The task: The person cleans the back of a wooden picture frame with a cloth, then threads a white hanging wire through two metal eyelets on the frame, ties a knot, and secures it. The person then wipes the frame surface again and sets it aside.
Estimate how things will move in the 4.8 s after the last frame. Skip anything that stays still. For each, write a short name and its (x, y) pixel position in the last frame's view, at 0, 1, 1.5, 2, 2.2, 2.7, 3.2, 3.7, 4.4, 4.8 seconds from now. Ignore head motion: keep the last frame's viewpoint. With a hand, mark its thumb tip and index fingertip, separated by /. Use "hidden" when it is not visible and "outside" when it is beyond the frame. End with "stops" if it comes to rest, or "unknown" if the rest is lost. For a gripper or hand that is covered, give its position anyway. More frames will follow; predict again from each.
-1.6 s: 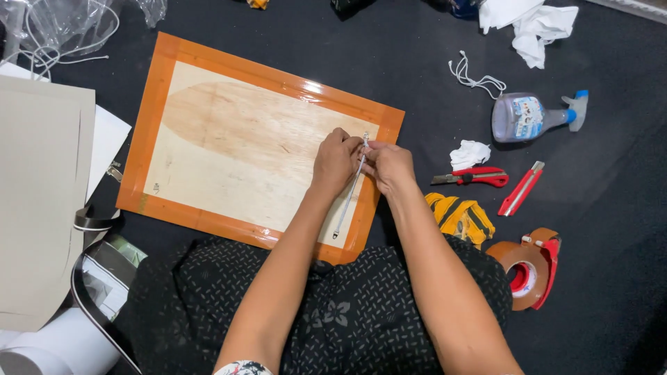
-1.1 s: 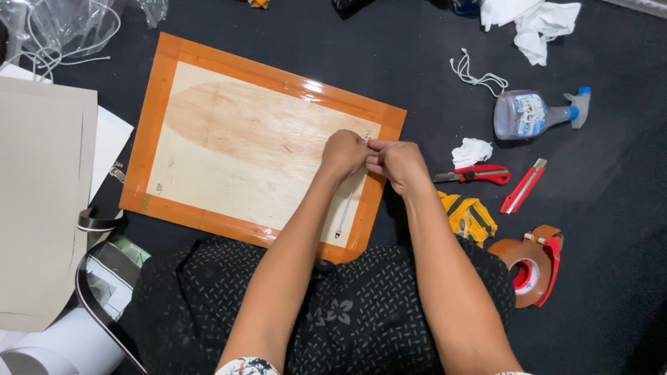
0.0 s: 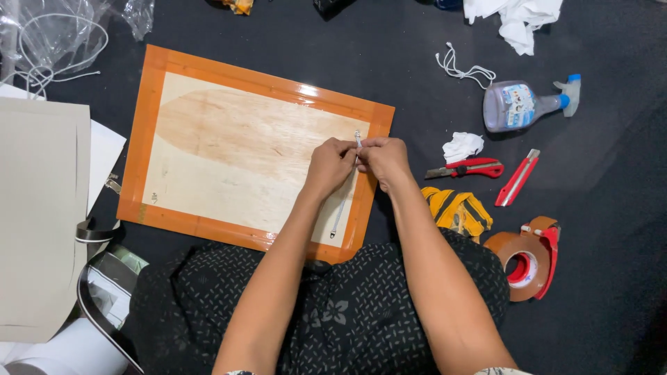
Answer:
white hanging cord: (346, 190) (350, 189) (350, 187) (357, 181) (359, 182) (363, 180) stops
left hand: (352, 149)/(357, 145) (357, 156)/(347, 153) (357, 140)/(350, 148) (362, 139)/(366, 139) (359, 144)/(367, 144) (363, 142)/(364, 140) (365, 136)/(368, 134) (364, 137)/(365, 134) stops
right hand: (359, 152)/(361, 146) (362, 150)/(360, 148) (364, 145)/(362, 141) (368, 148)/(366, 149) (366, 150)/(366, 150) (369, 148)/(367, 147) (366, 144)/(367, 143) (370, 145)/(378, 142) (365, 143)/(370, 139) (367, 142)/(371, 141)

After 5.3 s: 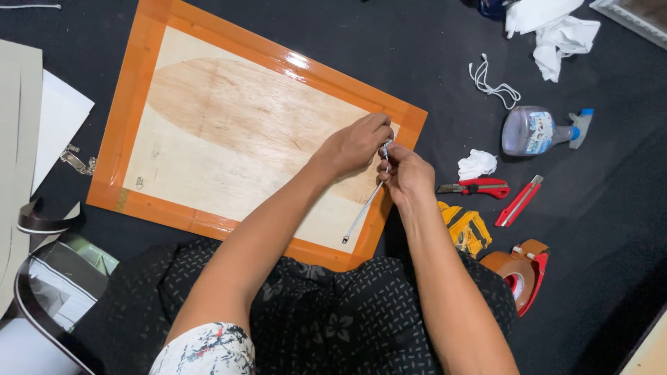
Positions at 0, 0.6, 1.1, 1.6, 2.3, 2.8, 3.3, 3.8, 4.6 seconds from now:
wooden picture frame with orange taped border: (256, 136) (256, 136) (256, 136) (256, 136) (256, 136) (256, 136) (256, 136) (256, 136) (280, 139)
white hanging cord: (379, 185) (378, 184) (379, 186) (381, 191) (382, 192) (382, 192) (362, 199) (364, 205) (399, 179)
left hand: (385, 140)/(383, 139) (384, 148)/(385, 143) (385, 135)/(379, 133) (385, 133)/(379, 132) (388, 141)/(381, 139) (381, 140)/(398, 119) (381, 137)/(372, 131) (386, 132)/(371, 129) (129, 156)/(85, 147)
right hand: (387, 148)/(388, 145) (389, 149)/(385, 143) (385, 156)/(387, 151) (389, 145)/(391, 143) (391, 153)/(382, 156) (383, 151)/(377, 153) (384, 160)/(378, 150) (380, 155)/(375, 151) (391, 192)/(406, 186)

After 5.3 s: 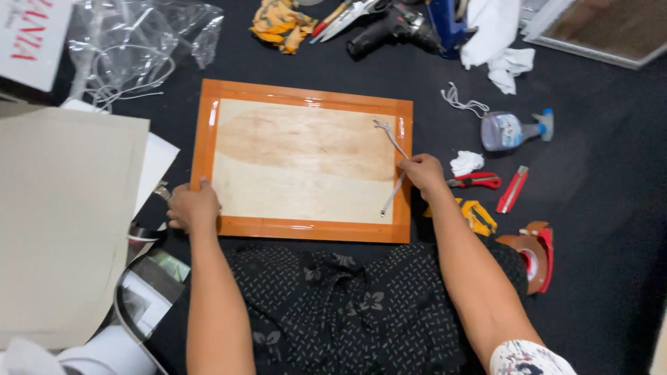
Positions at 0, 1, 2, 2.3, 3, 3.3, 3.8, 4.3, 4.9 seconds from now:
white hanging cord: (403, 164) (388, 165) stops
small crumpled white cloth: (467, 162) (353, 199) (245, 221) (199, 216) (196, 177) (206, 105) (214, 78) (340, 93) (402, 147)
left hand: (201, 180)/(190, 188) (192, 210)/(189, 200) (195, 222)/(189, 211) (192, 222)/(187, 212) (199, 225)/(194, 208) (198, 225)/(195, 209) (199, 225)/(195, 210) (215, 225)/(192, 213) (218, 224)/(192, 211)
right hand: (399, 163)/(411, 162) (354, 199)/(349, 195) (270, 241)/(244, 224) (222, 234)/(195, 220) (209, 210)/(201, 177) (201, 136)/(214, 109) (203, 109)/(225, 80) (327, 121)/(342, 94) (394, 165)/(403, 150)

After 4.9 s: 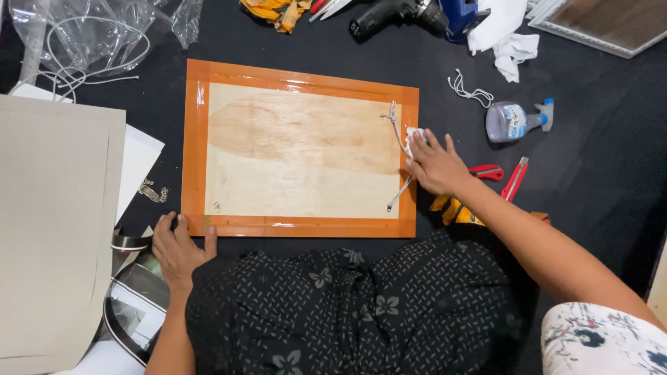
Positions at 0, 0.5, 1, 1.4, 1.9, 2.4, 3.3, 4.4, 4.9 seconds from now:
wooden picture frame with orange taped border: (302, 152) (302, 152) (302, 152) (309, 163) (311, 166) (323, 121) (525, 315) outside (547, 368)
white hanging cord: (404, 156) (404, 156) (404, 156) (404, 156) (417, 162) (477, 127) outside outside outside
small crumpled white cloth: (414, 141) (409, 211) (434, 206) stops
left hand: (216, 231)/(185, 218) (209, 228)/(180, 219) (200, 192)/(165, 189) (212, 161)/(173, 168) (192, 159)/(183, 182) (194, 157)/(191, 176) (484, 236)/(438, 217) (570, 315)/(545, 278) (547, 319)/(532, 277)
right hand: (404, 160)/(409, 142) (402, 242)/(404, 210) (421, 178)/(435, 159) (404, 170)/(424, 161) (411, 143)/(426, 146) (477, 135)/(520, 81) outside outside outside

